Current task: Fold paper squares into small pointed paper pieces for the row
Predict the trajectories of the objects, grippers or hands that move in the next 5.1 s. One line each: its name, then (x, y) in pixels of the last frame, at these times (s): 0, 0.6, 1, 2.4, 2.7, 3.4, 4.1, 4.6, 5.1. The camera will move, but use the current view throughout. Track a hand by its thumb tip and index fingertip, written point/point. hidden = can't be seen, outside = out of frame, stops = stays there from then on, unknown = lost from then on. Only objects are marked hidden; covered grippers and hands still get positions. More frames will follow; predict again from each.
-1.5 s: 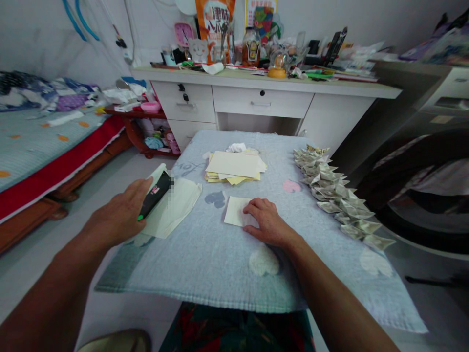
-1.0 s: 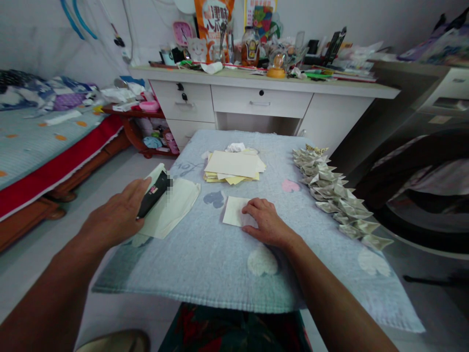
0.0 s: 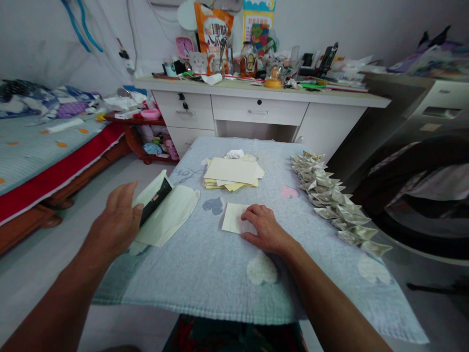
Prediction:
left hand: (142, 204)/(136, 182) (135, 204)/(135, 191) (148, 215)/(146, 207) (210, 231)/(211, 222) (230, 227)/(230, 210) (220, 215)/(229, 203) (223, 214)/(230, 204) (224, 214)/(230, 202) (223, 216)/(224, 197)
right hand: (244, 237)/(241, 221) (244, 237)/(242, 220) (244, 237)/(241, 220) (245, 237)/(241, 219) (245, 236)/(242, 218) (245, 240)/(242, 216) (252, 240)/(242, 214) (255, 233)/(243, 222) (249, 234)/(243, 228)

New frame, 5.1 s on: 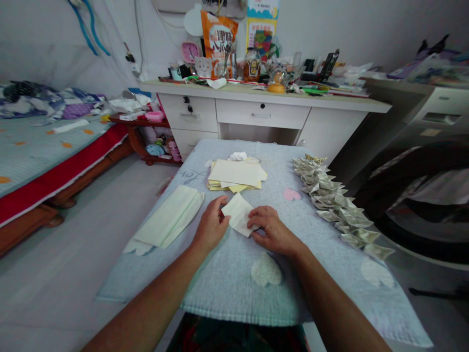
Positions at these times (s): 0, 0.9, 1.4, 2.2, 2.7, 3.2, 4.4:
left hand: (227, 217)/(228, 198) (231, 223)/(232, 204) (236, 225)/(234, 222) (233, 223)/(220, 208) (234, 223)/(220, 208) (234, 225)/(223, 212) (235, 212)/(235, 213)
right hand: (253, 235)/(248, 229) (247, 222)/(251, 224) (247, 221)/(253, 223) (247, 220)/(254, 217) (248, 225)/(256, 214) (261, 226)/(260, 213) (246, 220)/(245, 203)

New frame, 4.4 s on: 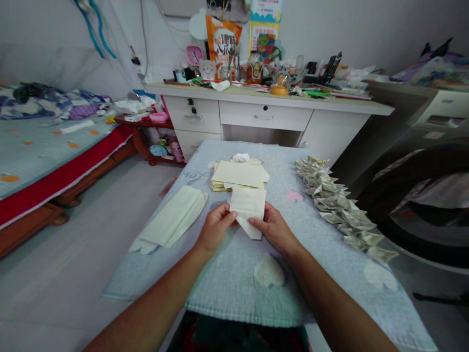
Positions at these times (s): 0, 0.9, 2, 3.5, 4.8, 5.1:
cream paper square: (248, 209) (245, 232) (242, 234) (250, 232) stops
left hand: (238, 213)/(238, 214) (240, 219)/(238, 213) (242, 222)/(246, 218) (243, 226)/(246, 224) (239, 230)/(246, 227) (242, 232)/(248, 231)
right hand: (250, 221)/(249, 204) (259, 218)/(259, 218) (260, 233)/(247, 231) (275, 241)/(263, 235) (255, 247)/(253, 230) (254, 249)/(250, 232)

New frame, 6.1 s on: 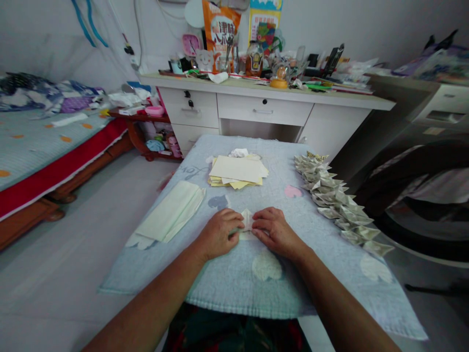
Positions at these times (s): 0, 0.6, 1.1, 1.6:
left hand: (238, 233)/(246, 230) (242, 231)/(246, 230) (240, 224)/(237, 228) (237, 222)/(229, 225)
right hand: (253, 233)/(251, 231) (255, 229)/(253, 232) (255, 224)/(257, 227) (260, 222)/(263, 225)

